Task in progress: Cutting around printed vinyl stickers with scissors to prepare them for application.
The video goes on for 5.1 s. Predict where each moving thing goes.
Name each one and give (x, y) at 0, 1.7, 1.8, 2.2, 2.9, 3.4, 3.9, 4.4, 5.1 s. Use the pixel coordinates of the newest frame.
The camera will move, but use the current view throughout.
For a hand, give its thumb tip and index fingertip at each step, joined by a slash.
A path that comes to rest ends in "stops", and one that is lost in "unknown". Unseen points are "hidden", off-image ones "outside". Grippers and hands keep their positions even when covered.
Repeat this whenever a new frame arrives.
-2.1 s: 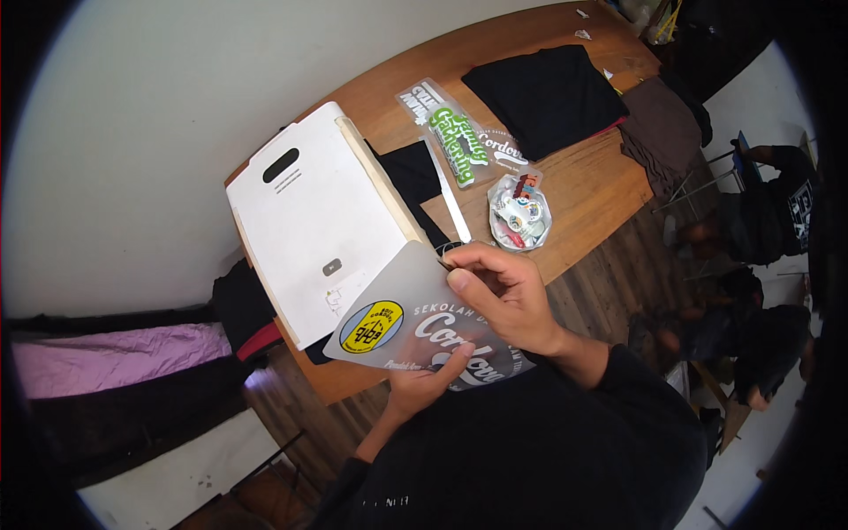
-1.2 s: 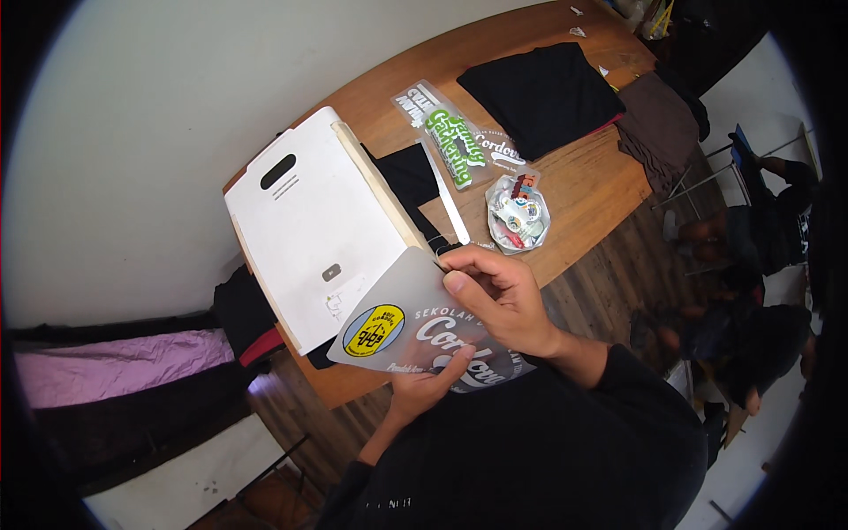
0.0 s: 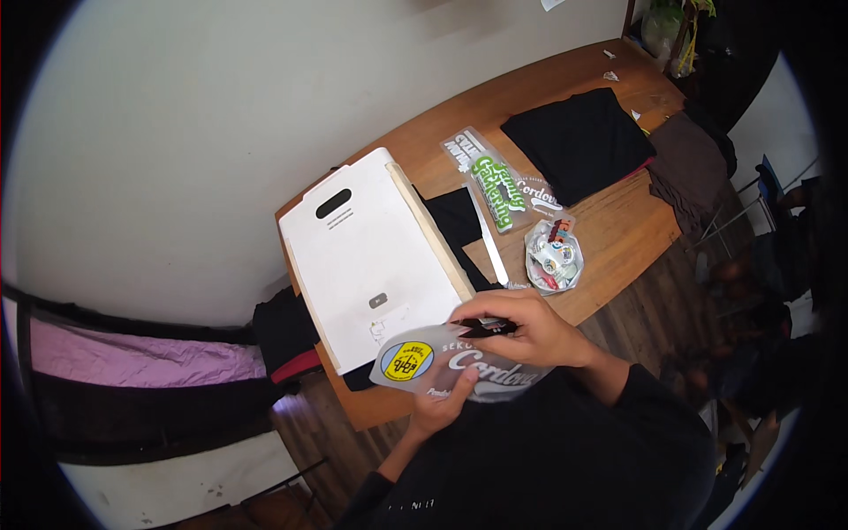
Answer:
translucent Cordova sticker sheet with yellow round logo: (450, 364) hidden (465, 376) (466, 377) (469, 377) (467, 377) (472, 375) (475, 372) (482, 373)
small black snip scissors: (486, 327) (494, 330) (494, 329) (490, 331) (490, 330) (489, 329) (493, 327) (499, 325) (510, 323)
right hand: (468, 342)/(450, 314) (481, 347)/(476, 322) (480, 346)/(476, 322) (474, 344)/(476, 325) (474, 342)/(473, 326) (474, 342)/(473, 327) (477, 339)/(478, 323) (484, 335)/(484, 319) (493, 337)/(491, 319)

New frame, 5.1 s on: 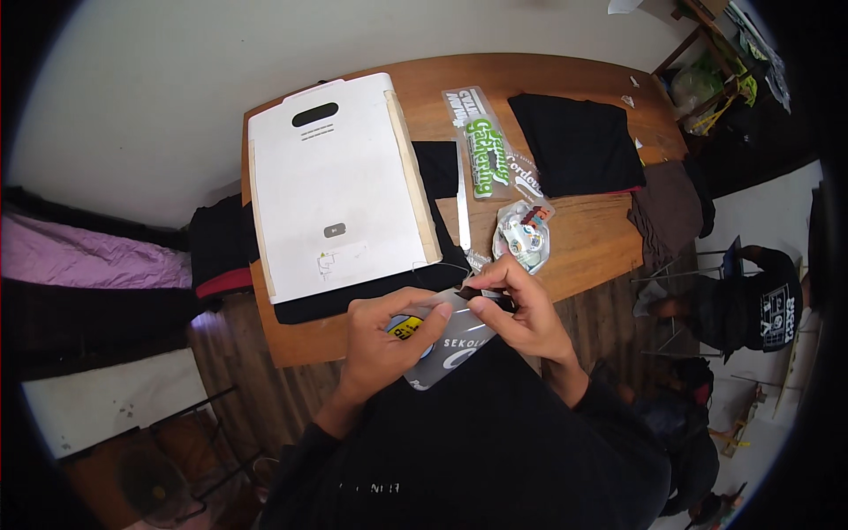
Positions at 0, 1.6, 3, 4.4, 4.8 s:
translucent Cordova sticker sheet with yellow round logo: (444, 342) (456, 340) (437, 340) (424, 347) (423, 348)
left hand: (440, 306)/(438, 296) (451, 309)/(448, 305) (440, 313)/(437, 308) (431, 314)/(425, 310) (430, 316)/(424, 312)

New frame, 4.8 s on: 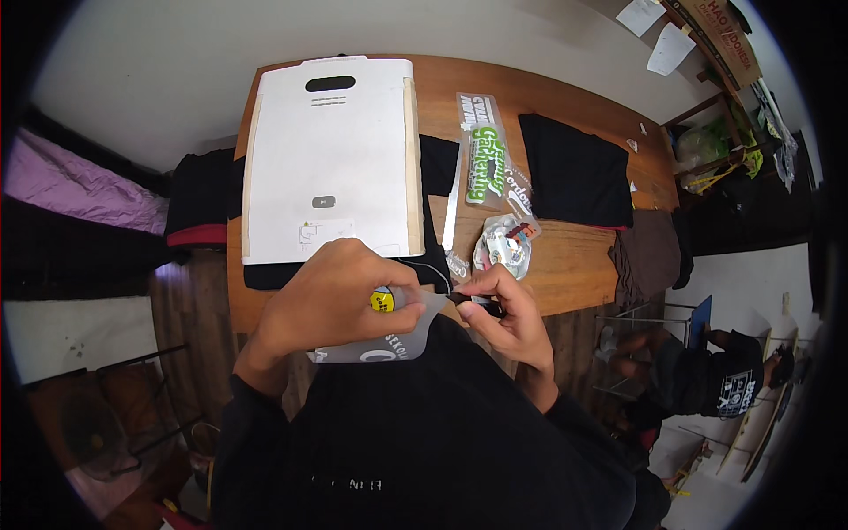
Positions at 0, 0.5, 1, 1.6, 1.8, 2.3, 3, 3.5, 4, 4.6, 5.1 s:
translucent Cordova sticker sheet with yellow round logo: (394, 335) (391, 336) (389, 339) (386, 340) (383, 339) (380, 342) (374, 345) (372, 345) (372, 341) (382, 321) (408, 282)
small black snip scissors: (477, 302) (477, 303) (477, 303) (477, 303) (477, 303) (474, 304) (472, 306) (474, 305) (475, 303) (488, 305) (495, 276)
left hand: (407, 304)/(401, 299) (405, 301)/(399, 298) (400, 303)/(396, 298) (401, 299)/(393, 296) (399, 296)/(391, 294) (401, 300)/(392, 295) (399, 301)/(392, 295) (402, 302)/(397, 291) (402, 303)/(399, 290) (409, 292)/(391, 283) (385, 244)/(388, 229)
right hand: (457, 303)/(461, 291) (457, 303)/(461, 291) (457, 303)/(462, 291) (456, 304)/(460, 291) (456, 304)/(461, 291) (454, 307)/(460, 292) (452, 316)/(458, 297) (455, 308)/(461, 294) (457, 306)/(461, 294) (457, 317)/(456, 284) (452, 281)/(451, 280)

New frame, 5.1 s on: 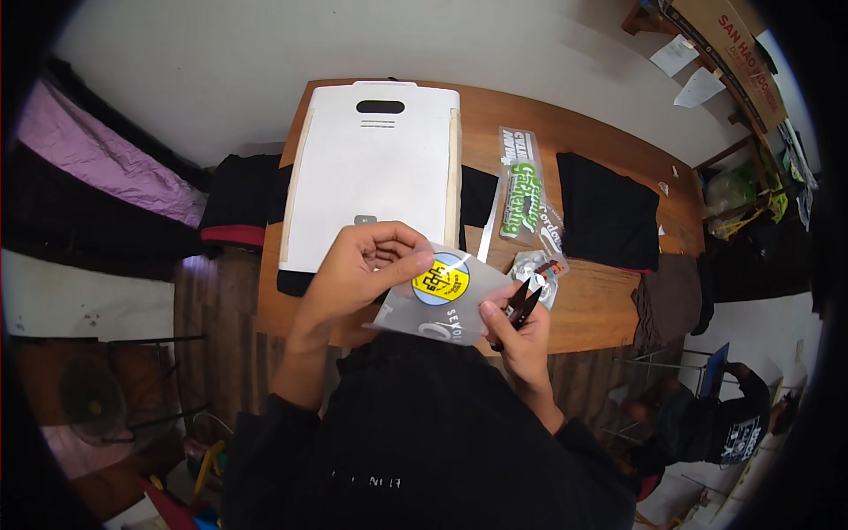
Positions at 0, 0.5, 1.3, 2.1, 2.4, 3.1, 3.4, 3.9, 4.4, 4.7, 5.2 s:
translucent Cordova sticker sheet with yellow round logo: (440, 302) (423, 302) (406, 315) (411, 318) (409, 320) stops
small black snip scissors: (521, 305) (509, 302) (495, 317) (495, 319) stops
left hand: (425, 264)/(427, 251) (422, 284)/(408, 262) (403, 297)/(390, 270) (408, 304)/(400, 278) (411, 307)/(401, 279) (416, 312)/(410, 282) (417, 311)/(411, 287) stops
right hand: (480, 306)/(479, 305) (501, 307)/(492, 281) (473, 327)/(476, 297) (473, 319)/(472, 300) (473, 319)/(471, 301) (478, 318)/(479, 302) (478, 319)/(478, 303) (478, 319)/(478, 305) stops

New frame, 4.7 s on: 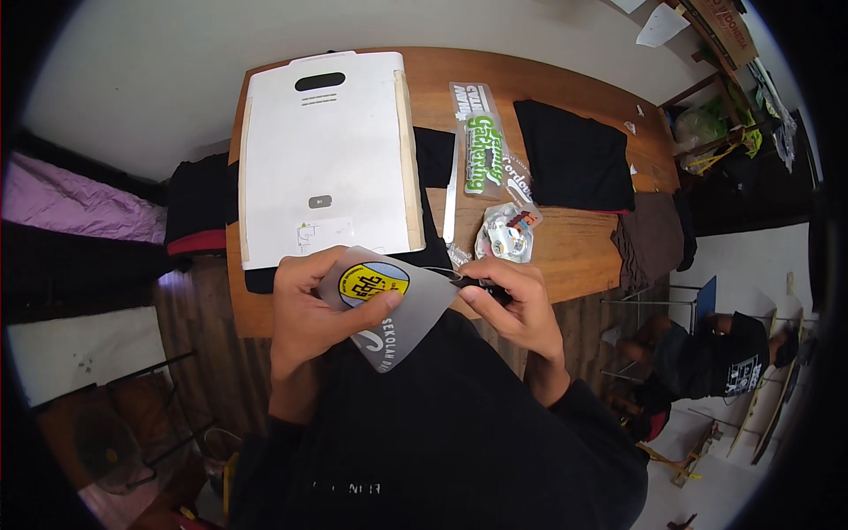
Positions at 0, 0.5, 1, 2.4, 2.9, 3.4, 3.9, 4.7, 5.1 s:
small black snip scissors: (482, 286) (481, 287) hidden (478, 291) (477, 289) (475, 290) (470, 292) (463, 293) (462, 292)
left hand: (393, 293)/(383, 267) (390, 297)/(379, 270) (388, 301)/(380, 275) (390, 304)/(381, 273) (390, 302)/(381, 271) (386, 300)/(377, 273) (377, 301)/(365, 272) stops

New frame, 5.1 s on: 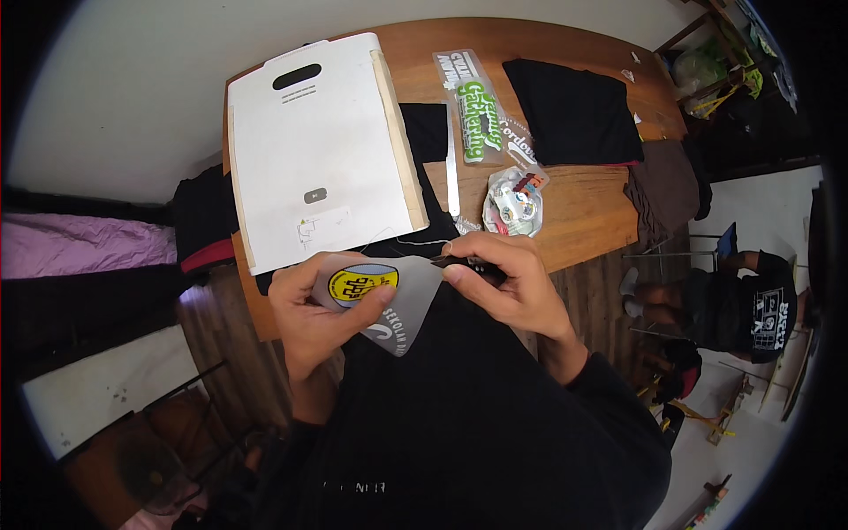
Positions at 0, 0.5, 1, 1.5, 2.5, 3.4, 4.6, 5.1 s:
translucent Cordova sticker sheet with yellow round logo: (384, 298) (388, 302) (387, 298) (387, 302) (270, 229) (520, 176) (500, 205) (500, 205)
small black snip scissors: (470, 266) (470, 264) (472, 260) (473, 262) (512, 232) (549, 193) (431, 231) (444, 199)
left hand: (384, 287)/(365, 260) (386, 287)/(366, 259) (386, 285)/(368, 256) (390, 291)/(372, 260) (225, 226)/(220, 203) (367, 261)/(358, 262) (378, 225)/(386, 228) (425, 162)/(429, 155)
right hand: (446, 270)/(442, 255) (447, 266)/(442, 255) (445, 262)/(441, 248) (445, 266)/(441, 249) (473, 252)/(475, 195) (534, 185)/(531, 182) (412, 242)/(403, 236) (420, 211)/(412, 180)

